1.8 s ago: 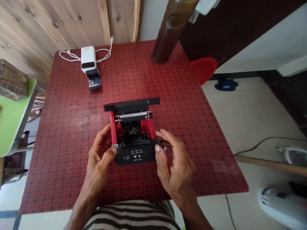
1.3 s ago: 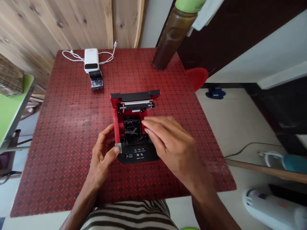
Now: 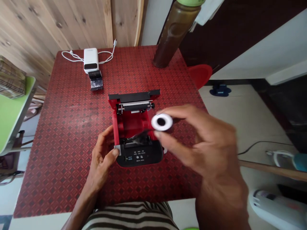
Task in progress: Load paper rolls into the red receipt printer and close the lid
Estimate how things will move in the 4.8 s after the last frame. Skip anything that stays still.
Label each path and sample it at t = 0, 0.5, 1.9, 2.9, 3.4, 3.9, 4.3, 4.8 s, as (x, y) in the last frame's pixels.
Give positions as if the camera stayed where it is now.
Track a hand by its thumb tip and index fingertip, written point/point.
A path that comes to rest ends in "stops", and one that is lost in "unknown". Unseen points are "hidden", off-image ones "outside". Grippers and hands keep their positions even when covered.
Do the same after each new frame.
black paper roll with wide core: (162, 123) (158, 115) stops
black paper roll with narrow core: (165, 150) (165, 150) (166, 147) (139, 140) (129, 130) (129, 127) (130, 128) (135, 135)
left hand: (117, 146)/(115, 127) (116, 145)/(114, 126) (114, 145)/(114, 127) (118, 147)/(115, 127) (118, 146)/(115, 126) (118, 147)/(115, 127) (117, 146)/(115, 127) (108, 129)/(107, 113)
right hand: (158, 126)/(158, 119) (154, 117)/(159, 114) (159, 149)/(154, 145) (144, 141)/(136, 137) (135, 125)/(131, 128) (137, 128)/(129, 134) (137, 134)/(130, 144) (143, 137)/(142, 146)

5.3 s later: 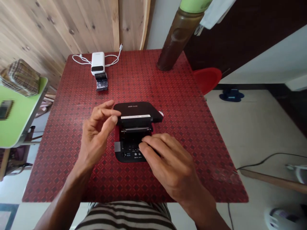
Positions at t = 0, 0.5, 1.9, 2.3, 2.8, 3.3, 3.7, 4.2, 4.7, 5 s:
black paper roll with narrow core: (134, 132) (134, 132) (134, 132) (134, 132) (134, 132) (130, 128) (155, 132) (159, 143) stops
left hand: (117, 116)/(119, 113) (121, 133)/(117, 116) (117, 143)/(115, 124) (120, 141)/(117, 124) (118, 143)/(117, 125) (117, 144)/(116, 125) stops
right hand: (146, 144)/(139, 149) (147, 145)/(142, 148) (156, 159)/(156, 145) (156, 159)/(155, 145) (150, 132)/(136, 130) (132, 125)/(126, 126) (154, 136)/(152, 128) (159, 147)/(155, 138) (172, 134)/(167, 126) (152, 120)/(155, 114)

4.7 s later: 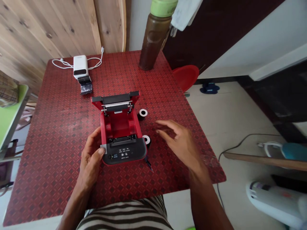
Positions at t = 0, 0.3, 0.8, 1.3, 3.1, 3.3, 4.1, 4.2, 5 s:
black paper roll with wide core: (142, 114) (143, 114) (166, 133) (117, 129) (119, 130) stops
left hand: (102, 145)/(102, 128) (103, 144)/(103, 128) (103, 146)/(102, 128) (104, 146)/(104, 129) (88, 121)/(87, 107) (85, 104)/(96, 96) (108, 135)/(104, 119) (108, 135)/(104, 119) (105, 144)/(103, 127)
right hand: (157, 130)/(152, 123) (138, 119)/(141, 113) (160, 139)/(155, 124) (124, 127)/(117, 127) (126, 135)/(123, 144) (132, 139)/(125, 146) (131, 142)/(125, 144) (131, 142)/(125, 144) (144, 150)/(144, 139)

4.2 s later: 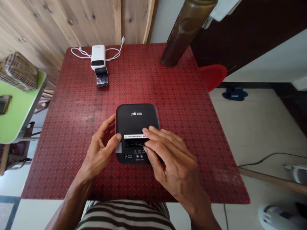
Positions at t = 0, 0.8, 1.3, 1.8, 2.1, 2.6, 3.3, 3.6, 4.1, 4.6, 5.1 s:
black paper roll with wide core: (135, 129) (135, 129) (135, 129) (135, 129) (132, 127) (136, 126) (163, 119) stops
black paper roll with narrow core: (163, 144) (163, 144) (163, 144) (163, 144) (163, 144) (163, 144) (163, 144) (163, 144) (163, 144) (142, 131) (133, 128)
left hand: (123, 133)/(120, 115) (119, 142)/(118, 123) stops
right hand: (148, 145)/(142, 145) (162, 155)/(163, 143) (161, 155)/(165, 140) (143, 128)/(134, 128) (134, 125)/(129, 128) (140, 127)/(136, 128) (158, 121)/(162, 117) (159, 126)/(160, 115) (163, 147)/(157, 140) (149, 134)/(141, 130) (139, 128)/(133, 130)

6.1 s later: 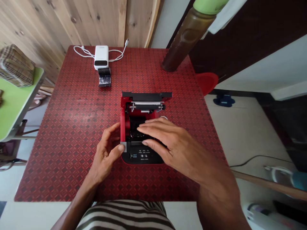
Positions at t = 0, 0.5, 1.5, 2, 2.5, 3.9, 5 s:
black paper roll with narrow core: (137, 125) (137, 125) hidden hidden hidden (136, 127) (168, 143)
left hand: (125, 142)/(123, 124) (113, 112)/(114, 96) (127, 132)/(123, 115) (122, 143)/(121, 125) (125, 141)/(122, 123) (131, 154)/(122, 124) (133, 153)/(123, 124)
right hand: (144, 135)/(133, 132) (147, 139)/(144, 149) (147, 146)/(143, 144) (158, 162)/(172, 143) (148, 160)/(159, 140) (135, 125)/(131, 128) (163, 145)/(163, 139)

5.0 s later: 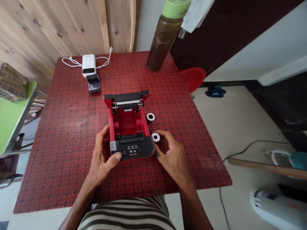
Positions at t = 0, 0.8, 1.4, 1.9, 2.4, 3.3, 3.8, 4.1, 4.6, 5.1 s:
black paper roll with wide core: (150, 118) (150, 118) (151, 117) (181, 126) (130, 122) (126, 126) (125, 125) (125, 125) hidden hidden
left hand: (121, 150)/(112, 125) (120, 151)/(111, 125) (121, 151)/(111, 125) (120, 151)/(111, 125) (121, 152)/(111, 126) (121, 152)/(111, 125) (119, 152)/(112, 126) (101, 123)/(103, 109) (113, 116)/(113, 108) (117, 134)/(108, 114)
right hand: (153, 141)/(152, 135) (171, 142)/(166, 125) (149, 123)/(147, 114) (164, 138)/(168, 118) (137, 124)/(129, 122) (129, 122)/(126, 126) (134, 138)/(120, 137) (131, 138)/(127, 145) (137, 144)/(127, 149) (130, 143)/(128, 134)

